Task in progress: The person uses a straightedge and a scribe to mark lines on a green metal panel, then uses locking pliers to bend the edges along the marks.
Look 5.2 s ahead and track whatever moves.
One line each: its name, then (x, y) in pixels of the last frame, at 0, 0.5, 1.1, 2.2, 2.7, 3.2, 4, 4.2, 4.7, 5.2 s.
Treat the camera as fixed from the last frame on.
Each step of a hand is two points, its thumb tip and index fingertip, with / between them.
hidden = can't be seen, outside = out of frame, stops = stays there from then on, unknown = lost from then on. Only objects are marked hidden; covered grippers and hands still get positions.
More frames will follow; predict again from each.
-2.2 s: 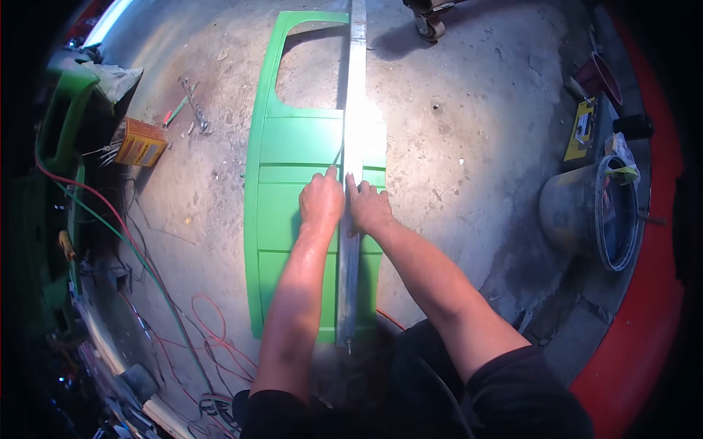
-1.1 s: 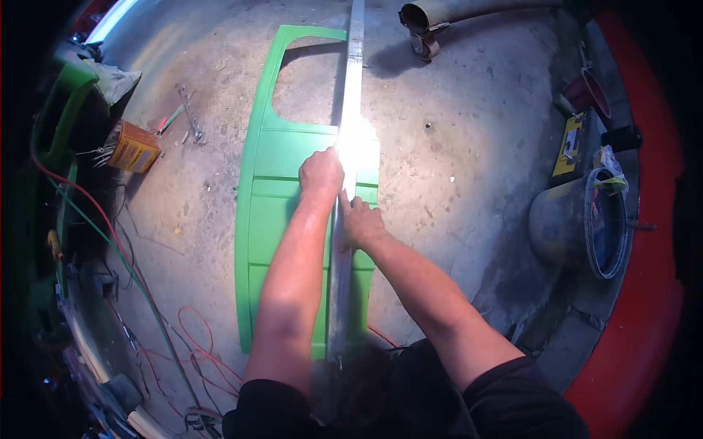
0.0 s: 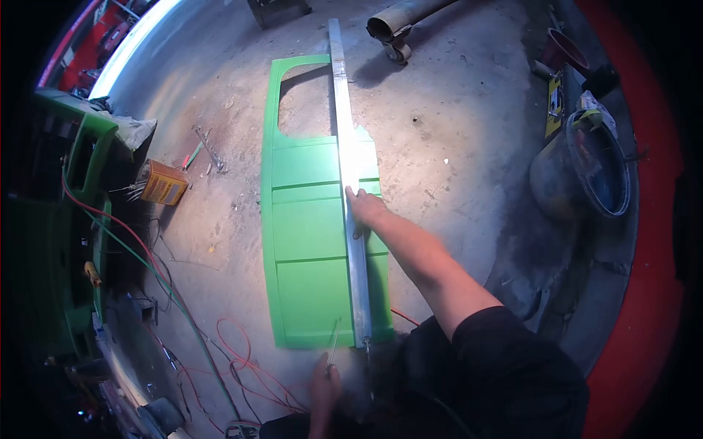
long silver metal straightedge bar: (349, 176) (342, 177) (353, 171) (348, 172) (348, 172) (348, 172) (348, 172) (357, 159) (355, 150) (354, 143)
thin screwdriver-like scribe with dark handle: (333, 346) (350, 345) (338, 355) outside hidden hidden (346, 37) (329, 51) (314, 48) (323, 58)
left hand: (333, 367)/(325, 354) (353, 359)/(344, 346) (342, 372)/(332, 359) unknown
right hand: (358, 239)/(351, 186) (358, 238)/(350, 187) (358, 236)/(350, 186) (525, 394)/(541, 353) (603, 391)/(609, 362) (608, 71)/(596, 80) (356, 57)/(359, 69) (347, 65)/(346, 75) (339, 60)/(337, 71) (338, 61)/(337, 72)

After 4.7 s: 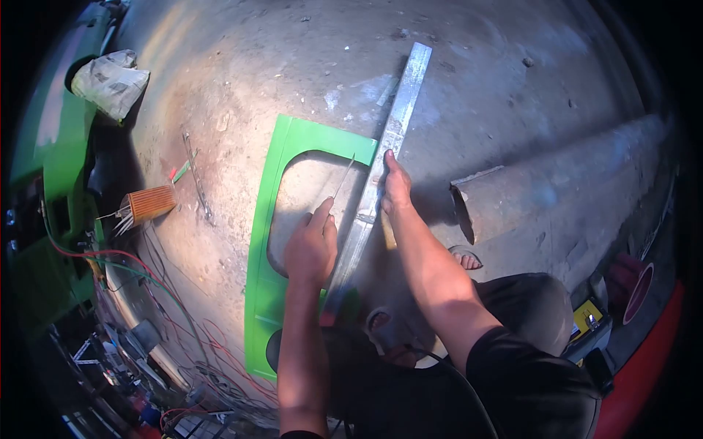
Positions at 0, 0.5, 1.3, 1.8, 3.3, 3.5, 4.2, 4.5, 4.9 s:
thin screwdriver-like scribe with dark handle: (337, 191) (353, 185) (359, 176) (363, 157) (366, 153) (353, 196) (321, 201) (339, 208) (339, 208)
left hand: (329, 220)/(329, 199) (341, 204)/(343, 192) (348, 197)/(349, 184) (352, 177)/(352, 167) (354, 175)/(354, 168) (337, 211)/(337, 206) (318, 237)/(313, 216) (331, 299)/(319, 276) outside
right hand: (389, 152)/(380, 155) (387, 152)/(380, 157) (387, 153)/(380, 157) (388, 152)/(380, 156) (388, 151)/(378, 155) (387, 150)/(378, 155) (405, 162)/(392, 168) (405, 238)/(411, 235) outside

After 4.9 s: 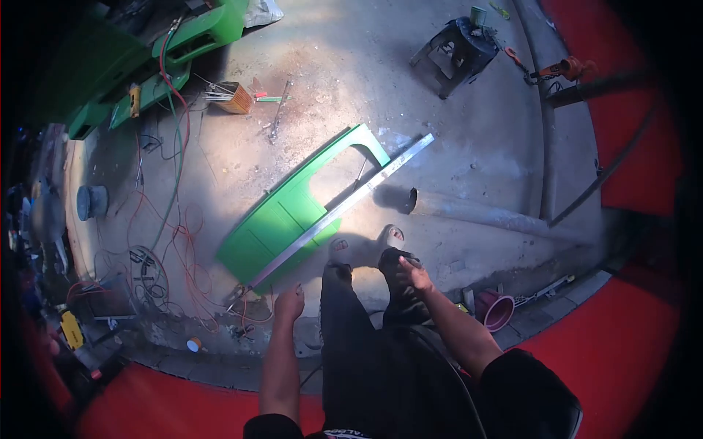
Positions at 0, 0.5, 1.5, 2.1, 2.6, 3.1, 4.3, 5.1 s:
left hand: (302, 291)/(298, 282) (315, 362)/(310, 355) (229, 385)/(227, 379) (229, 388)/(227, 381) (206, 379)/(206, 371) (193, 374)/(193, 367) (199, 372)/(198, 365) (164, 344)/(167, 336)
right hand: (400, 257)/(398, 259) (420, 271)/(426, 260) (313, 361)/(330, 347) (292, 348)/(307, 333) (304, 375)/(317, 367) (287, 391)/(296, 386) (308, 369)/(316, 362) (255, 395)/(260, 394)

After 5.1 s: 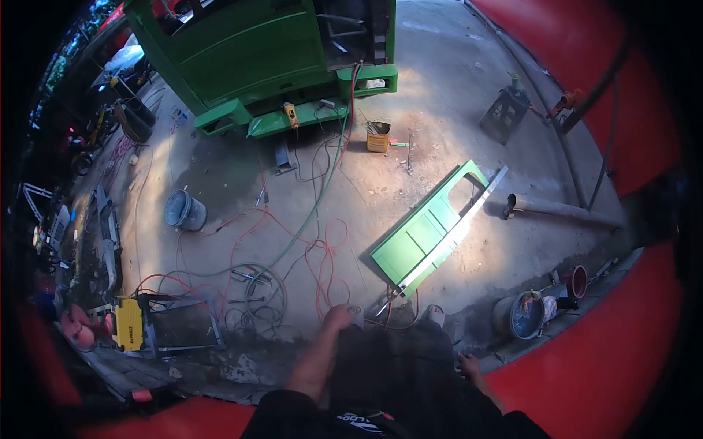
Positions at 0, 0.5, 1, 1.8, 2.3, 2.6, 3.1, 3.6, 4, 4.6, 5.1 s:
long silver metal straightedge bar: (458, 230) (458, 230) (458, 230) (458, 230) (458, 230) (458, 230) (458, 230) (446, 239) stops
left hand: (353, 313)/(352, 308) (338, 329)/(338, 324) (341, 330)/(341, 323) (372, 335)/(374, 331) (347, 325)/(348, 323) (364, 323)/(366, 318) (383, 306)/(382, 297) (379, 311)/(377, 307) (380, 309)/(379, 309) (381, 320)/(377, 310) (377, 315)/(373, 303)
right hand: (459, 353)/(458, 356) (434, 374)/(436, 374) (436, 374)/(436, 375) (450, 365)/(448, 367) (435, 358)/(436, 359) (430, 335)/(430, 335) (415, 292)/(414, 294) (408, 280)/(412, 283) stops

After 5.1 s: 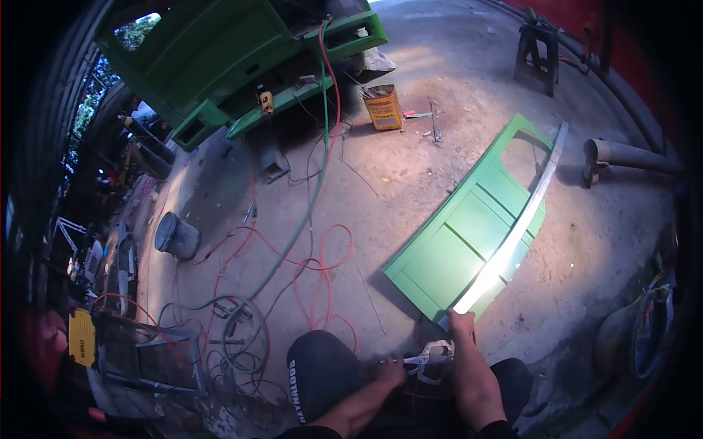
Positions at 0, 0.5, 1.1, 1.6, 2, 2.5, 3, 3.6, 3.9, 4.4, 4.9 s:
green metal panel: (476, 217) (476, 217) (476, 217) (476, 217) (476, 217) (486, 221) (472, 225) (469, 235) (466, 232) (466, 233) (460, 224)
long silver metal straightedge bar: (520, 228) (550, 233) (550, 236) (547, 236) (534, 241) stops
left hand: (404, 376)/(399, 357) (436, 331)/(436, 307) (447, 329)/(452, 306) (449, 332)/(455, 310) (450, 331)/(455, 309) (454, 333)/(459, 310) (452, 295)/(450, 274) (395, 266)/(391, 257) (390, 261)/(387, 252) (410, 270)/(410, 264) (417, 284)/(415, 279)
right hand: (448, 312)/(469, 315) (492, 345)/(505, 350) (495, 352)/(507, 353) (491, 350)/(506, 352) (474, 325)/(495, 326) (467, 324)/(465, 329) (466, 314)/(464, 317) (466, 312)/(462, 315) (462, 308)/(459, 310) (458, 305)/(456, 305) (439, 298)/(443, 289)

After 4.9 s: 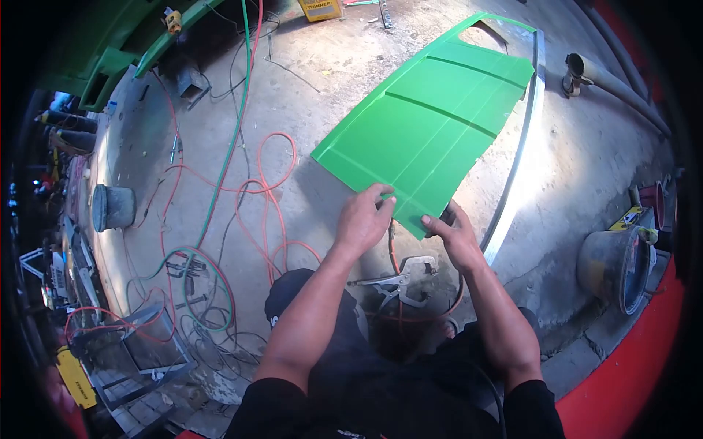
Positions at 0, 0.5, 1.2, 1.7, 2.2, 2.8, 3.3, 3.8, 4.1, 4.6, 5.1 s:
left hand: (391, 199)/(386, 191) (386, 195)/(380, 186) (388, 195)/(382, 187) (373, 186)/(374, 179) (358, 177)/(361, 169) (370, 176)/(374, 167) (372, 174)/(375, 167) (371, 175)/(374, 168) (371, 176)/(374, 168) (359, 174)/(362, 165) (379, 187)/(376, 175)
right hand: (424, 216)/(426, 202) (412, 221)/(415, 203) (407, 215)/(410, 198) (407, 214)/(411, 198) (404, 216)/(411, 197) (405, 218)/(410, 199) (405, 218)/(408, 198) (404, 217)/(408, 197) (404, 217)/(408, 197) (401, 221)/(406, 204) (412, 228)/(411, 215)

